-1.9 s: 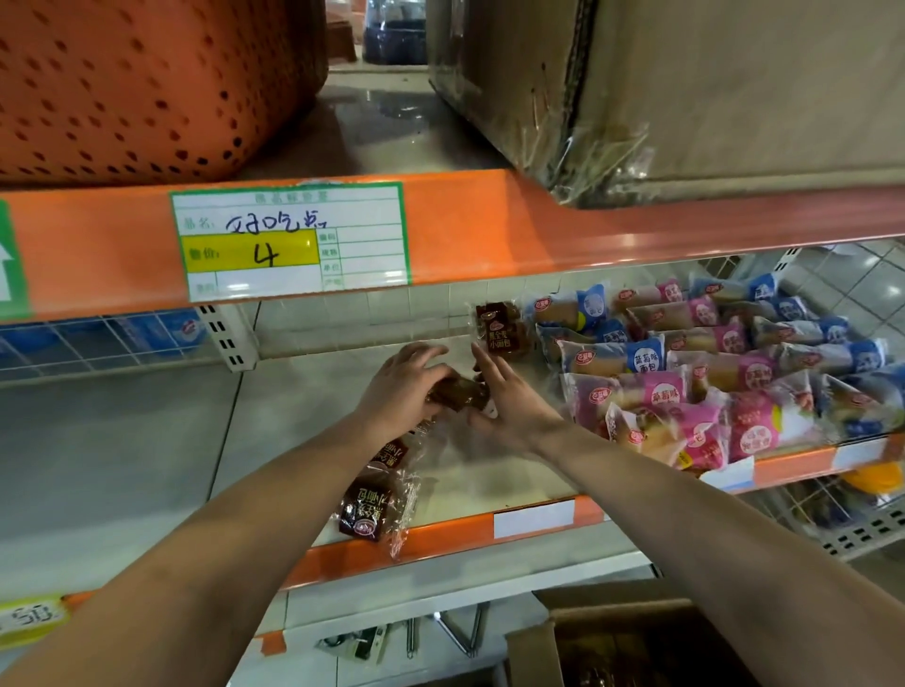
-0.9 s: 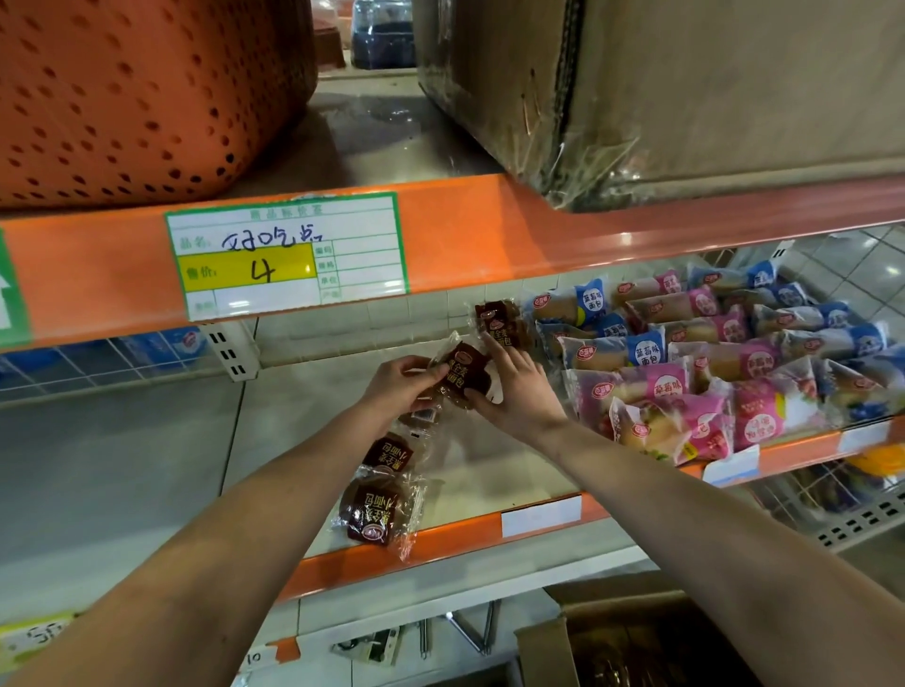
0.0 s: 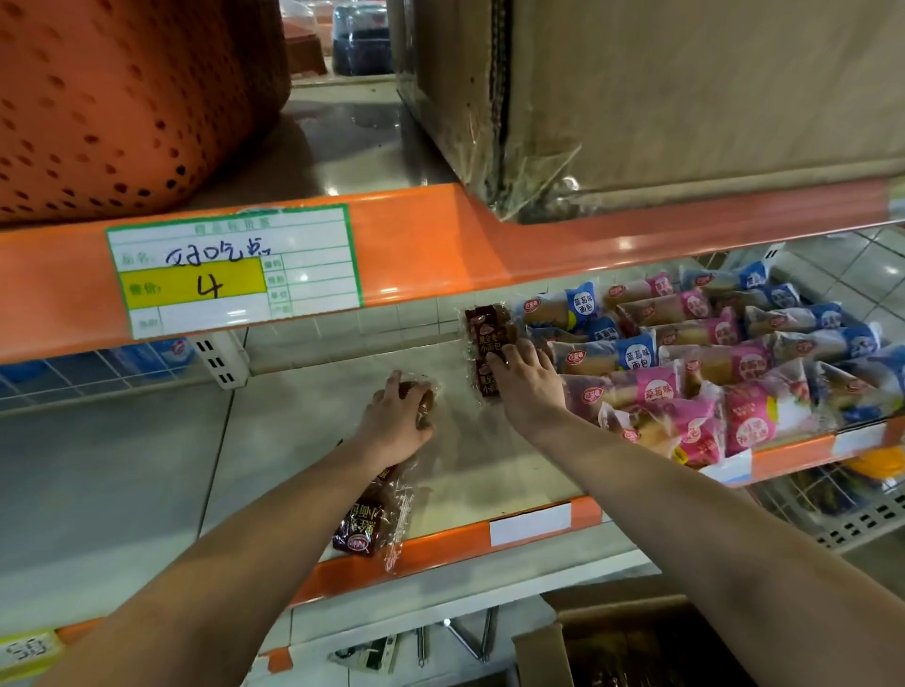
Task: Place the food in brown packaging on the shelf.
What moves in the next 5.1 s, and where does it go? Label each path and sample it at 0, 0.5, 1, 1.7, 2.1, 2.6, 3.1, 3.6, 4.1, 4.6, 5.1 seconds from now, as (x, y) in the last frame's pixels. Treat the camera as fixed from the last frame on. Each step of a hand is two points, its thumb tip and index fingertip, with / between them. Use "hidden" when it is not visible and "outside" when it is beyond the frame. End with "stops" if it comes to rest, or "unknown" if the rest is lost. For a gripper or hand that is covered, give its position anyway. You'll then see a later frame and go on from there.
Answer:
brown wrapped bun: (492, 365) (501, 348) stops
brown wrapped bun: (416, 398) (431, 394) (431, 392) (439, 391) (453, 391) (472, 388) (455, 410) (455, 394) (507, 379) (509, 391) (509, 391)
brown wrapped bun: (379, 464) (379, 464) (379, 464) (379, 464) (379, 464) (379, 464) (379, 464) (379, 464) (372, 464) (364, 464) (357, 464)
left hand: (433, 424)/(428, 378) (439, 412)/(428, 367) (443, 415)/(437, 364) (419, 392)/(396, 330) (445, 381)/(437, 373) (442, 420)/(456, 416) (442, 383)/(435, 372) (437, 401)/(444, 387) (441, 412)/(452, 388) (432, 415)/(441, 392) (329, 439)/(330, 427)
right hand: (508, 390)/(495, 348) (516, 377)/(509, 336) (491, 393)/(468, 343) (438, 417)/(452, 364) (448, 412)/(466, 373) (469, 372)/(471, 370) (460, 408)/(460, 367) (457, 415)/(457, 360) (522, 400)/(506, 356) (467, 401)/(454, 348) (357, 492)/(348, 426)

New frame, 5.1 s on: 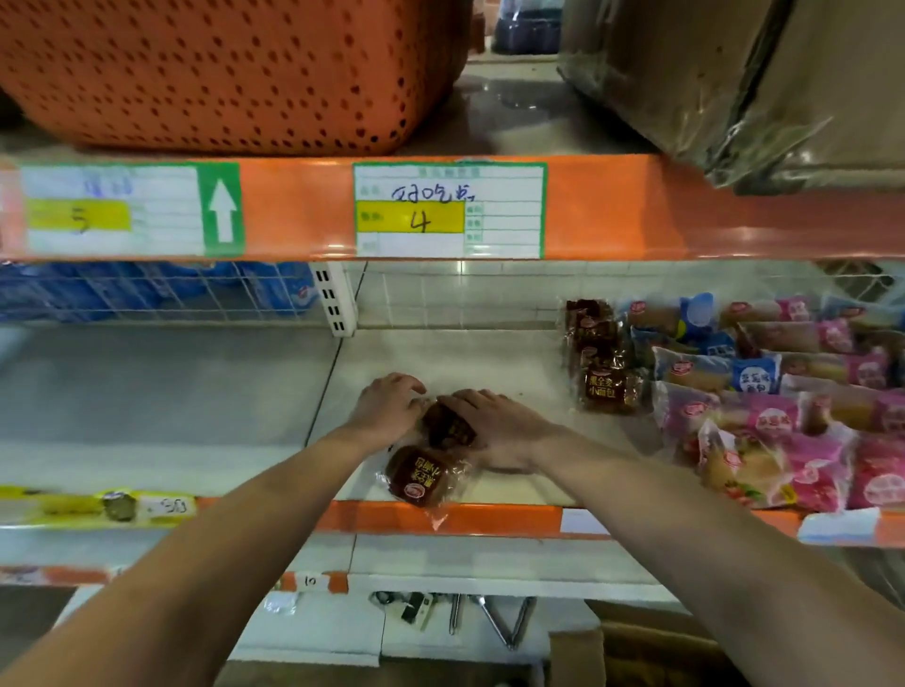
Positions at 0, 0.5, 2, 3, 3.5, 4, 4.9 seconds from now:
brown wrapped bun: (447, 424) (463, 384) (518, 370) (541, 380) (535, 353) (529, 353) (605, 409)
brown wrapped bun: (420, 476) (415, 471) (475, 431) stops
left hand: (421, 396)/(422, 387) (448, 454)/(428, 390) (484, 382)/(490, 344) (507, 373)/(504, 371) (505, 339)/(504, 341) (521, 358)/(513, 342) (541, 396)/(538, 385)
right hand: (441, 449)/(440, 389) (462, 404)/(468, 345) (531, 389)/(535, 332) (526, 381)/(539, 339) (539, 359)/(547, 356) (544, 381)/(559, 313) (615, 431)/(615, 385)

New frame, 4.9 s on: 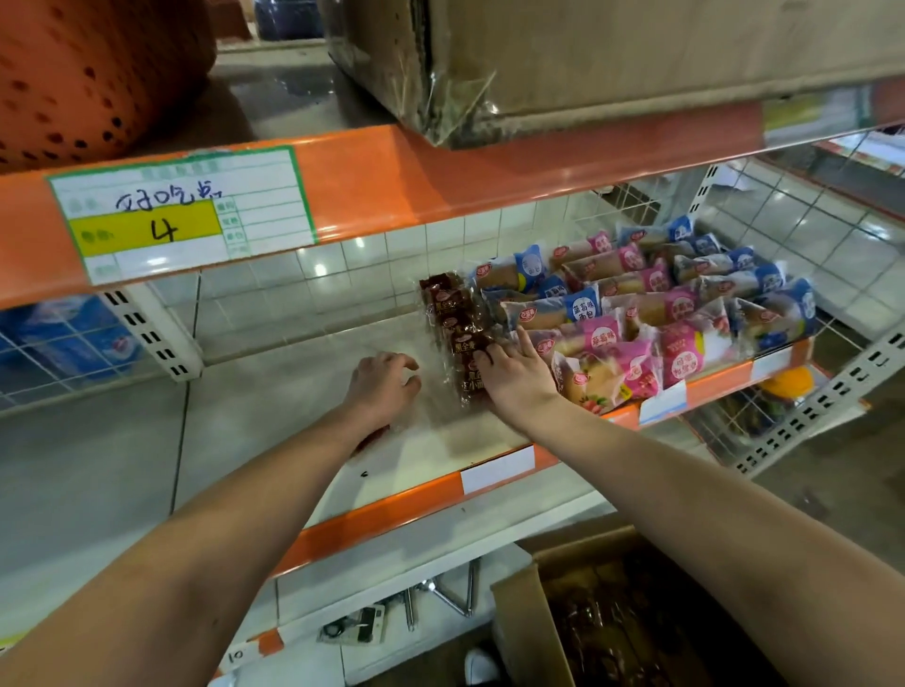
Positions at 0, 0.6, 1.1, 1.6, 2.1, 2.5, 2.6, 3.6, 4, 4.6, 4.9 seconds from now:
brown wrapped bun: (372, 435) (372, 435) (353, 430) (361, 393) (380, 378) (364, 389) (372, 387) (395, 367) (386, 369) (472, 321) (491, 346)
left hand: (417, 376)/(412, 367) (393, 390)/(389, 361) (314, 428)/(307, 401) (314, 376)/(324, 371) (358, 381)/(353, 372) (352, 384)/(374, 383) (363, 390)/(392, 389) (367, 368)/(372, 358) (356, 356)/(358, 360) (423, 350)/(418, 338) (425, 374)/(423, 354)
right hand: (489, 386)/(477, 346) (423, 375)/(412, 331) (344, 452)/(348, 381) (362, 395)/(372, 362) (405, 370)/(388, 379) (409, 375)/(394, 348) (403, 386)/(389, 329) (405, 393)/(410, 320) (413, 401)/(403, 362) (470, 340)/(470, 284) (499, 366)/(486, 310)

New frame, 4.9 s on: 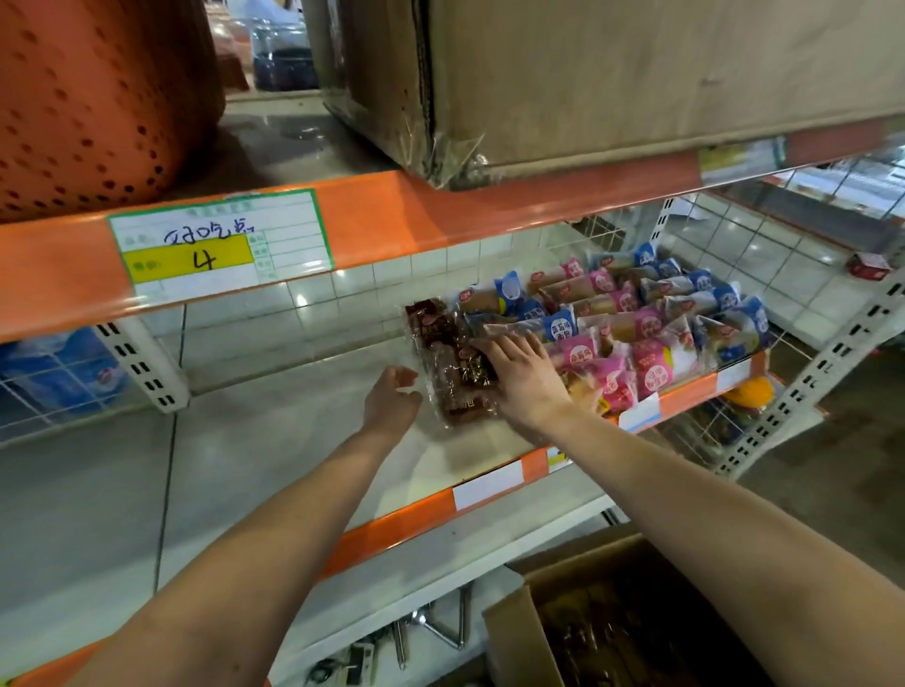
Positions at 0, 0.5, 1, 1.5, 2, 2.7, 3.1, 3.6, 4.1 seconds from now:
brown wrapped bun: (478, 365) (488, 419) stops
brown wrapped bun: hidden hidden hidden hidden hidden hidden hidden (618, 652) (651, 617)
brown wrapped bun: hidden hidden hidden hidden hidden hidden hidden (573, 645) (616, 638)
left hand: (415, 395)/(412, 376) (454, 418)/(432, 389) (432, 374)/(435, 348) (625, 456)/(646, 438) (686, 611)/(698, 589) (592, 648)/(597, 628) (557, 658)/(569, 630) (566, 663)/(577, 621) (618, 649)/(609, 600)
right hand: (486, 385)/(472, 332) (513, 426)/(487, 378) (519, 393)/(514, 352) (673, 467)/(682, 428) (790, 611)/(783, 572) (633, 652)/(639, 623) (581, 650)/(581, 615) (585, 655)/(594, 623) (637, 631)/(655, 599)

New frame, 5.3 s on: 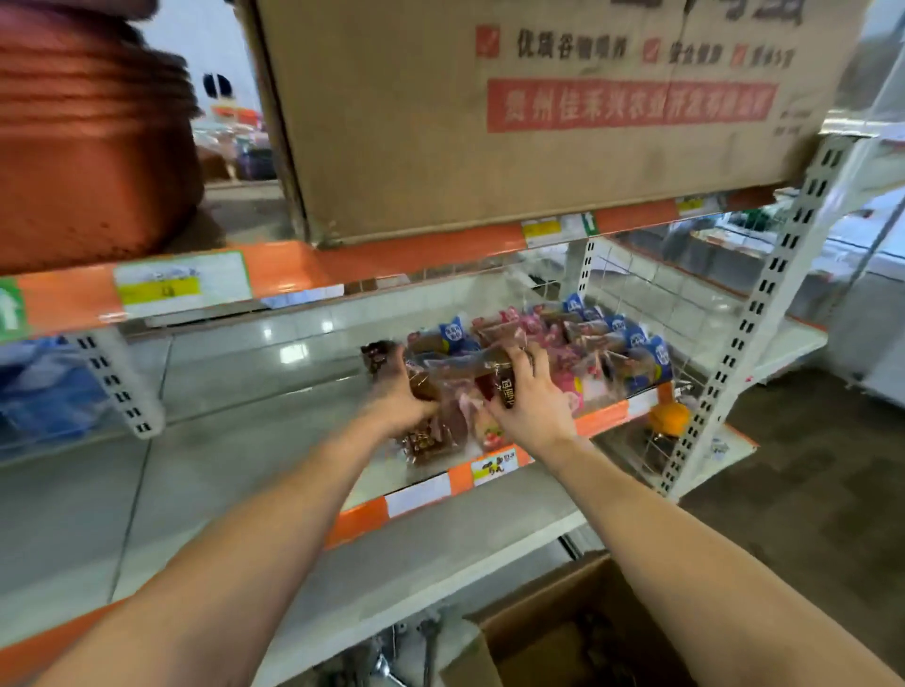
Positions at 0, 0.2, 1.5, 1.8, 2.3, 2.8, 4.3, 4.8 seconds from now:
brown wrapped bun: (495, 377) (410, 376) (319, 446) (317, 444) (291, 424) (314, 401) (338, 398) (334, 387)
brown wrapped bun: (420, 384) (341, 387) (236, 476) (236, 476) (236, 476) (236, 476) (281, 438) (290, 433)
left hand: (445, 400)/(401, 341) (373, 400)/(327, 342) (283, 440)/(274, 421) (312, 434)/(302, 404) (304, 388)/(291, 388) (305, 412)/(304, 400) (304, 454)/(279, 424) (310, 444)/(290, 416)
right hand: (489, 395)/(506, 344) (401, 400)/(422, 346) (308, 474)/(337, 403) (315, 469)/(329, 396) (303, 447)/(311, 379) (305, 429)/(332, 365) (351, 410)/(335, 377) (354, 405)/(336, 370)

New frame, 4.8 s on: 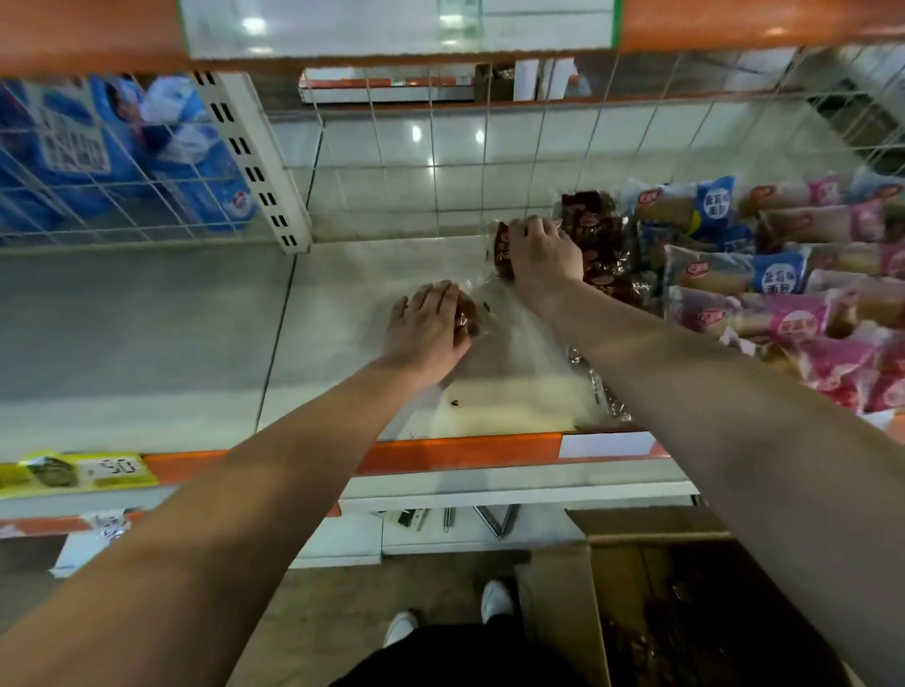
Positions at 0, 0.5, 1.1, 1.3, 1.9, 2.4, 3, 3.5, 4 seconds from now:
brown wrapped bun: (515, 251) (512, 227) (517, 219) (516, 223) stops
brown wrapped bun: (458, 314) (479, 325) (480, 324) (481, 326) (461, 346) (492, 307) (477, 326) (469, 364) (464, 302)
left hand: (471, 323)/(451, 276) (487, 335)/(488, 291) (484, 335)/(488, 294) (484, 336)/(482, 286) (464, 368)/(448, 289) (472, 311)/(426, 270) (465, 311)/(457, 290) (469, 292)/(461, 292) (484, 292)/(475, 270)
right hand: (533, 280)/(520, 224) (526, 253)/(514, 194) (534, 249)/(520, 189) (532, 238)/(519, 183) (472, 359)/(473, 285) (479, 327)/(530, 277) (516, 337)/(550, 242) (487, 369)/(513, 325) (489, 321)/(523, 299)

